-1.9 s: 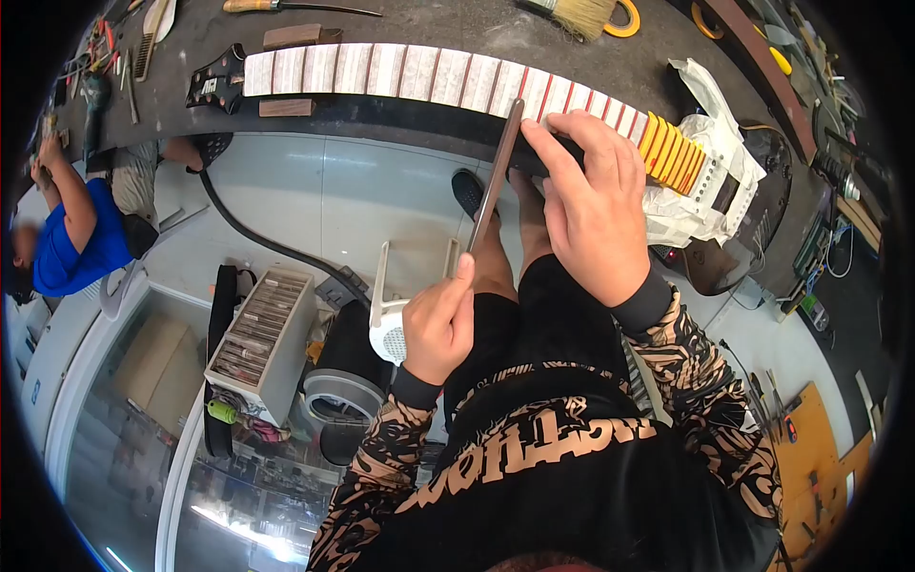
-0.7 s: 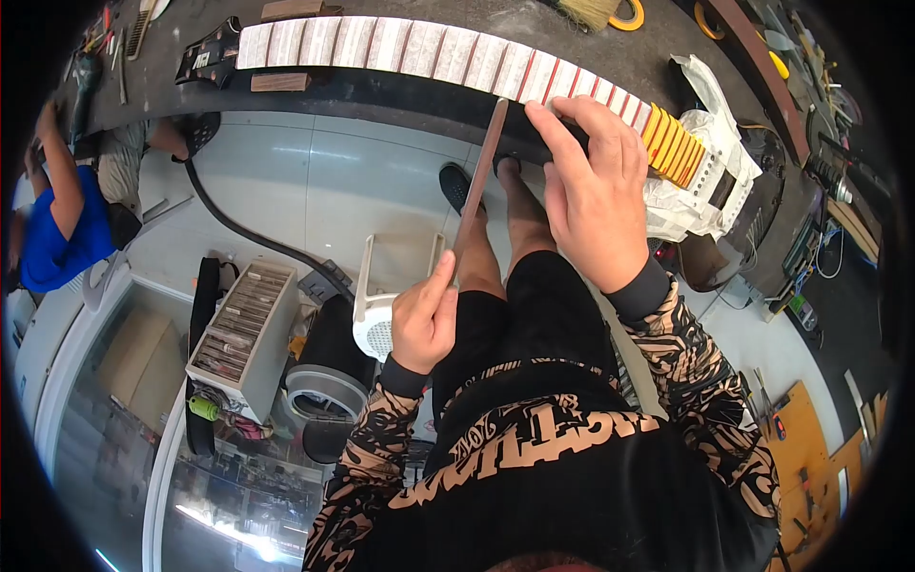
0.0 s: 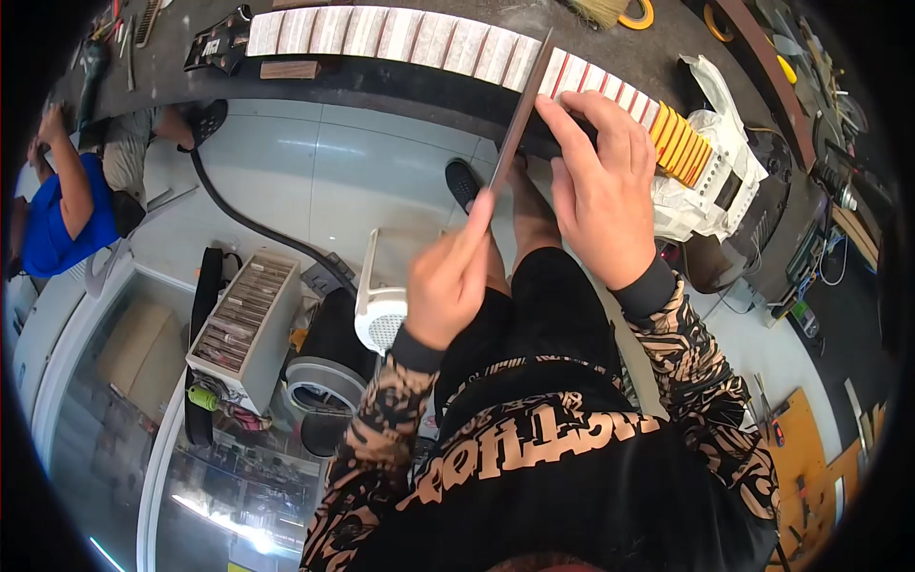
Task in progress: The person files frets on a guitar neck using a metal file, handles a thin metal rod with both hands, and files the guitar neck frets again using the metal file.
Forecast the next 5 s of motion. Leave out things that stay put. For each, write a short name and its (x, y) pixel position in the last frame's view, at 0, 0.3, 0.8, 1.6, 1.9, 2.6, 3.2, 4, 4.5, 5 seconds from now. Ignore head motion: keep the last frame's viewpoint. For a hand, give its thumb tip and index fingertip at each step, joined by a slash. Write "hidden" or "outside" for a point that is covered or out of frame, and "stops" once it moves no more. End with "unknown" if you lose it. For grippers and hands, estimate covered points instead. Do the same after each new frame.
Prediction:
long flat metal file: (520, 114) (472, 181) (511, 133) (494, 171) (539, 62) (491, 167) (502, 155) (496, 160) (501, 149) (509, 125)
electric guitar with taped neck: (540, 67) (540, 67) (540, 67) (540, 67) (540, 67) (546, 43) (540, 67) stops
left hand: (479, 241)/(485, 192) (447, 292)/(445, 252) (472, 254)/(474, 203) (458, 284)/(459, 241) (496, 192)/(501, 131) (454, 291)/(455, 247) (466, 273)/(469, 225) (458, 277)/(466, 228) (462, 274)/(470, 224) (467, 262)/(478, 208)
right hand: (574, 167)/(543, 103) (576, 167)/(543, 102) (575, 167)/(545, 102) (577, 169)/(540, 104) (576, 166)/(544, 100) (579, 148)/(551, 78) (577, 166)/(541, 96) (574, 169)/(545, 95) unknown

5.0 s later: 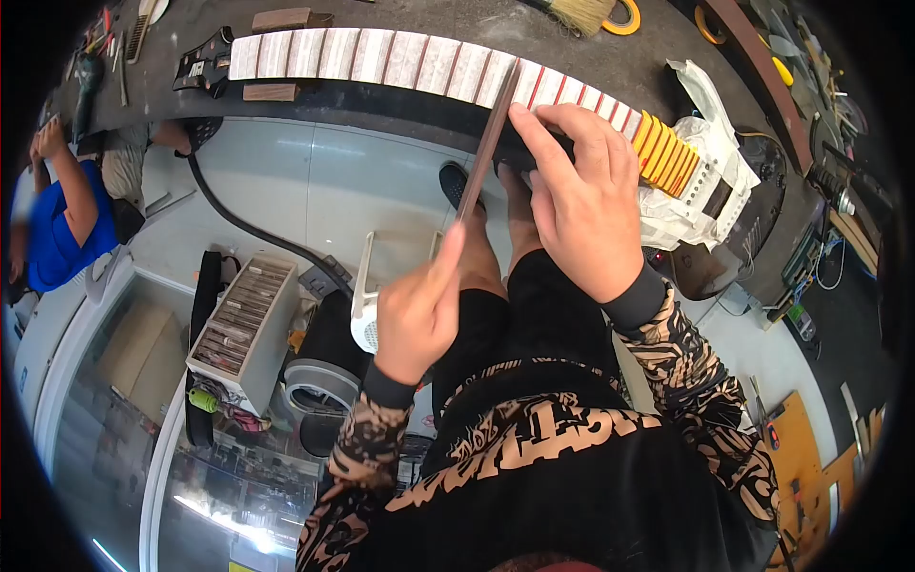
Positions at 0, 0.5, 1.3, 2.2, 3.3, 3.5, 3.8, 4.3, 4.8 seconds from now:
long flat metal file: (489, 140) (499, 115) (478, 185) (529, 39) (489, 146) (513, 83) (491, 143) (485, 151) (482, 165)
left hand: (450, 275)/(458, 225) (459, 250)/(470, 194) (442, 300)/(456, 262) (502, 147)/(521, 83) (457, 263)/(468, 222) (479, 216)/(495, 167) (453, 265)/(469, 220) (438, 279)/(458, 236) (451, 275)/(463, 232)

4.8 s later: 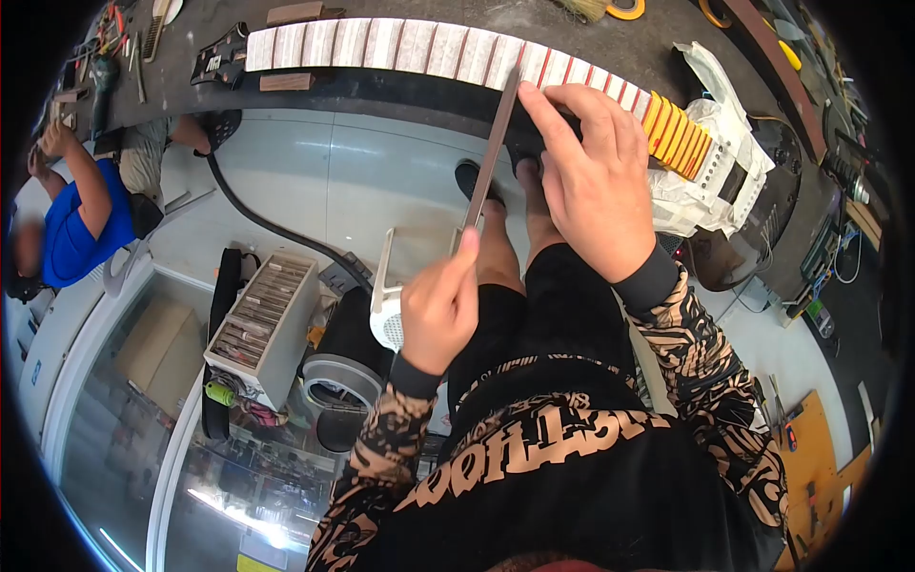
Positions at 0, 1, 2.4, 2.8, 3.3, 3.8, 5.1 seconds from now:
long flat metal file: (493, 149) (491, 159) (492, 151) (502, 126) (491, 169) (520, 55) (525, 32)
left hand: (465, 260)/(475, 215) (459, 264)/(473, 227) (462, 251)/(474, 216) (474, 244)/(483, 204) (459, 274)/(468, 243) (499, 167)/(515, 108) (501, 166)/(509, 110)

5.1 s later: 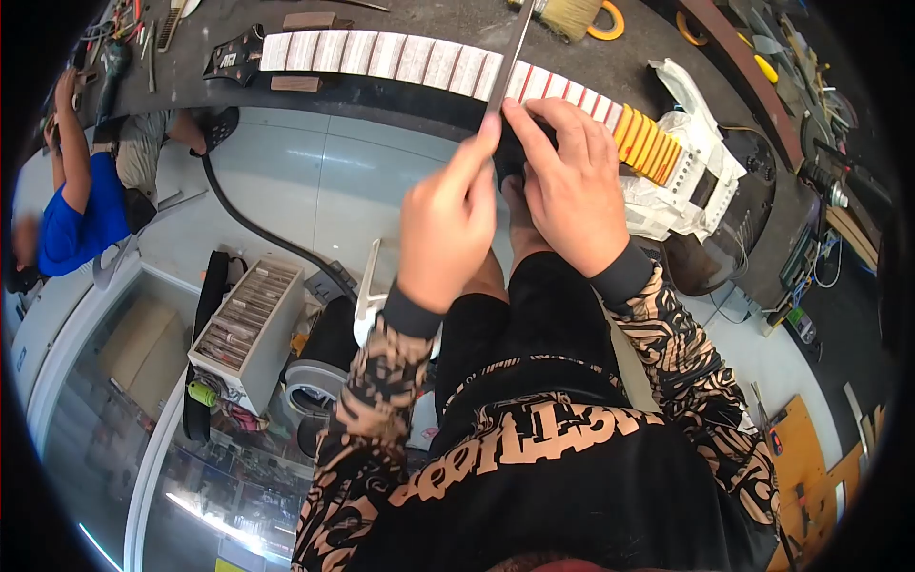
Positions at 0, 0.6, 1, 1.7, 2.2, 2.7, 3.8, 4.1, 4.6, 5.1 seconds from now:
long flat metal file: (512, 50) (399, 215) (305, 408) outside outside outside hidden hidden hidden hidden
thin file with wooden handle: hidden outside outside outside outside outside (466, 178) (472, 178) (474, 180) (480, 158)
left hand: (486, 168)/(494, 118) (396, 391)/(402, 371) (253, 448)/(271, 443) outside outside outside (446, 230)/(441, 188) (448, 225)/(451, 188) (456, 224)/(462, 192) (461, 206)/(468, 171)
right hand: (546, 172)/(512, 105) (433, 360)/(413, 340) (507, 172)/(519, 153) (681, 70)/(691, 79) (510, 361)/(508, 352) (609, 264)/(607, 246) (542, 156)/(503, 101) (540, 156)/(501, 102) (539, 147)/(503, 97) (534, 148)/(502, 99)

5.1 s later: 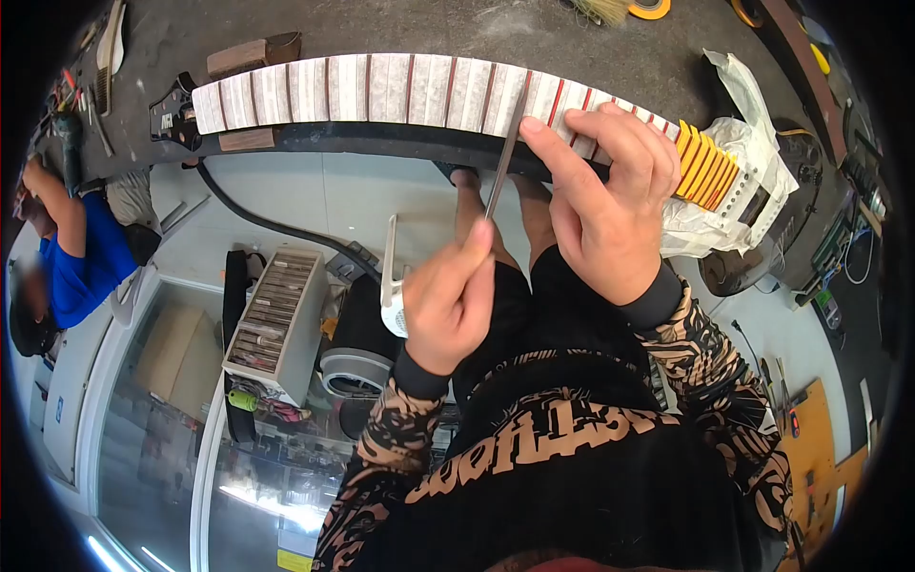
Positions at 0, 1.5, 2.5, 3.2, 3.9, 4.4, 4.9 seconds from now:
thin file with wooden handle: (497, 183) (497, 190) (520, 107) (497, 197) (502, 182) (498, 196) (521, 114)
left hand: (481, 252)/(487, 217) (480, 260)/(489, 225) (503, 201)/(511, 150) (482, 269)/(485, 234) (489, 248)/(492, 210) (484, 257)/(486, 219) (505, 208)/(507, 162)

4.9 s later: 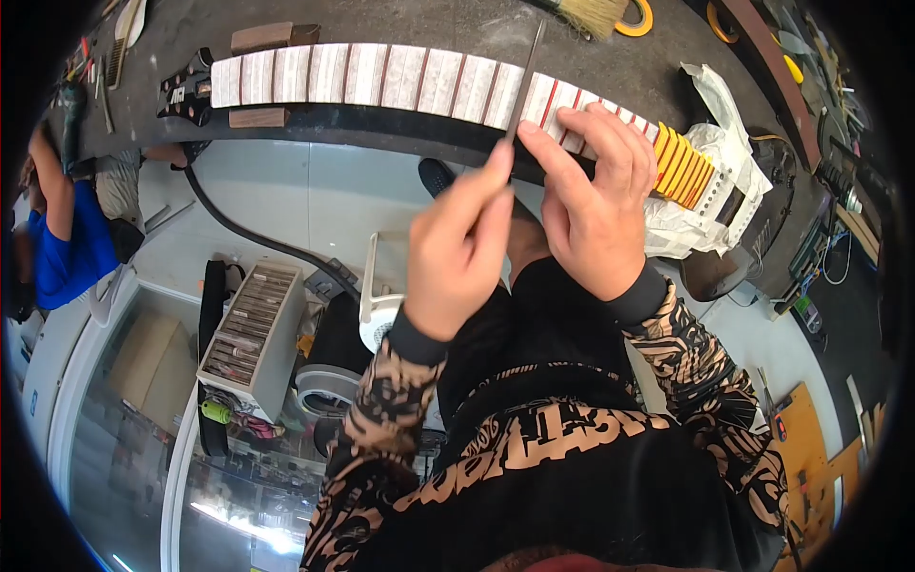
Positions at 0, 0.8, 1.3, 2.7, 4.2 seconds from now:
thin file with wooden handle: (516, 114) (514, 125) (527, 85) (494, 188) (474, 216)
left hand: (499, 199)/(504, 154) (497, 206)/(503, 167) (509, 171)/(519, 122) (477, 241)/(483, 204) (454, 273)/(459, 243)

